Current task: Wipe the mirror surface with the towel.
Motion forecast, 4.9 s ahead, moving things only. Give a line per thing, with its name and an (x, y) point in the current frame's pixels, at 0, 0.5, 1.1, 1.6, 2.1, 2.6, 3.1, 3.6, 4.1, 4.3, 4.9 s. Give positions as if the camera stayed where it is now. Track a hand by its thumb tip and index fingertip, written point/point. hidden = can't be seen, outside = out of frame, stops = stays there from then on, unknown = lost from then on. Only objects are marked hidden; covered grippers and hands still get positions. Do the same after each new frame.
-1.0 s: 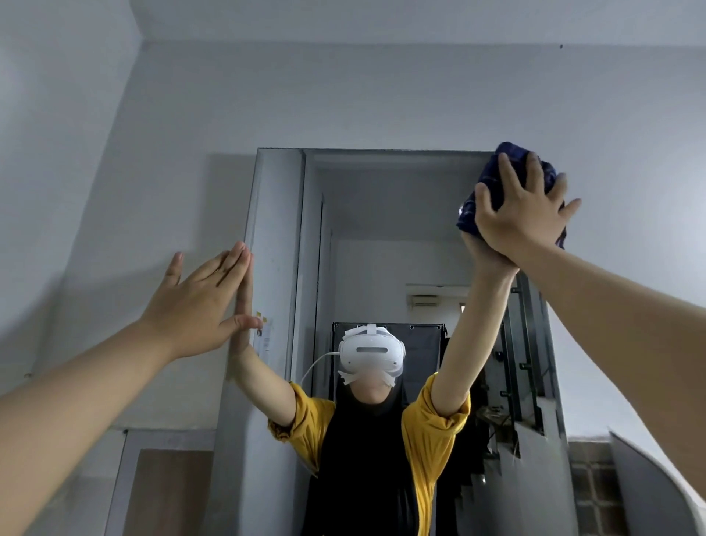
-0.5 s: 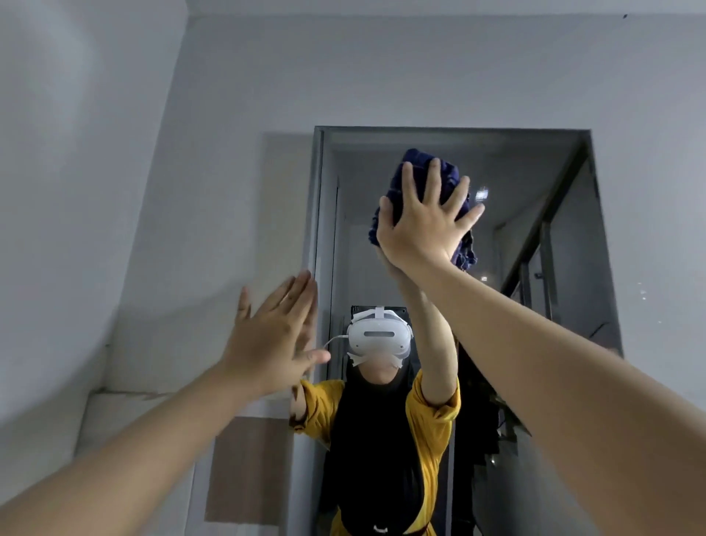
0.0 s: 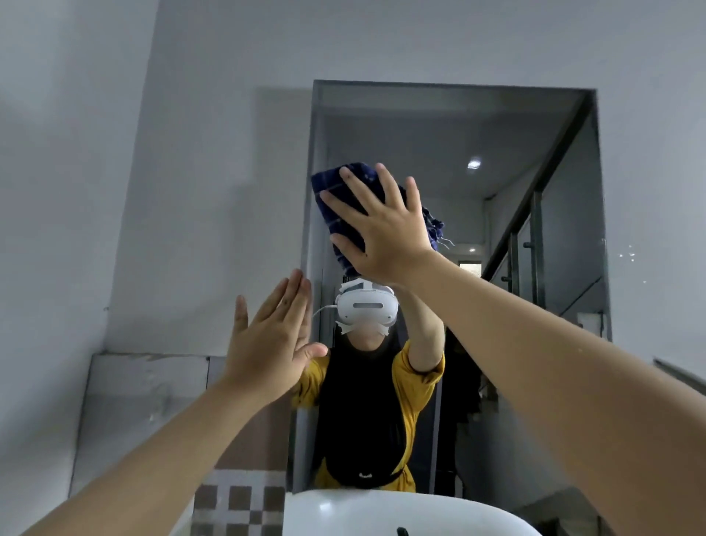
blue plaid towel: (370, 216) (578, 231) (431, 258) (347, 288) (435, 326) (567, 350) (391, 400) (374, 471) (584, 512) (512, 527) outside
left hand: (327, 347)/(304, 280) (330, 337)/(310, 273) (318, 403)/(296, 315) (305, 413)/(294, 343) (307, 409)/(285, 341) (302, 418)/(290, 353) (291, 428)/(292, 357) (300, 447)/(292, 360) stops
right hand: (338, 234)/(333, 196) (547, 224)/(571, 189) (397, 245)/(427, 211) (313, 308)/(309, 264) (399, 349)/(394, 301) (535, 342)/(568, 309) (348, 408)/(367, 356) (340, 492)/(341, 440) (558, 507)/(599, 474) (477, 521)/(514, 483) outside/(311, 503)

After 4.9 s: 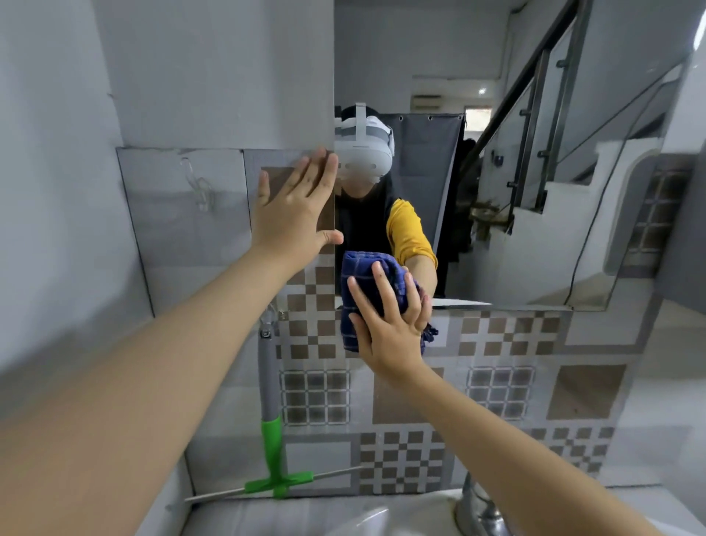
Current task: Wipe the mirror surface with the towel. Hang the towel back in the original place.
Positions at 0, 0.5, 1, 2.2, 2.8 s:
blue plaid towel: (379, 301) (381, 290) (371, 207) (275, 255) (203, 303)
left hand: (343, 233)/(331, 152) (330, 220)/(331, 150) (308, 216)/(307, 156) (248, 172)/(246, 167) (154, 245)/(153, 236)
right hand: (357, 307)/(356, 279) (364, 293)/(357, 262) (358, 206)/(354, 170) (295, 185)/(297, 182) (256, 184)/(198, 186)

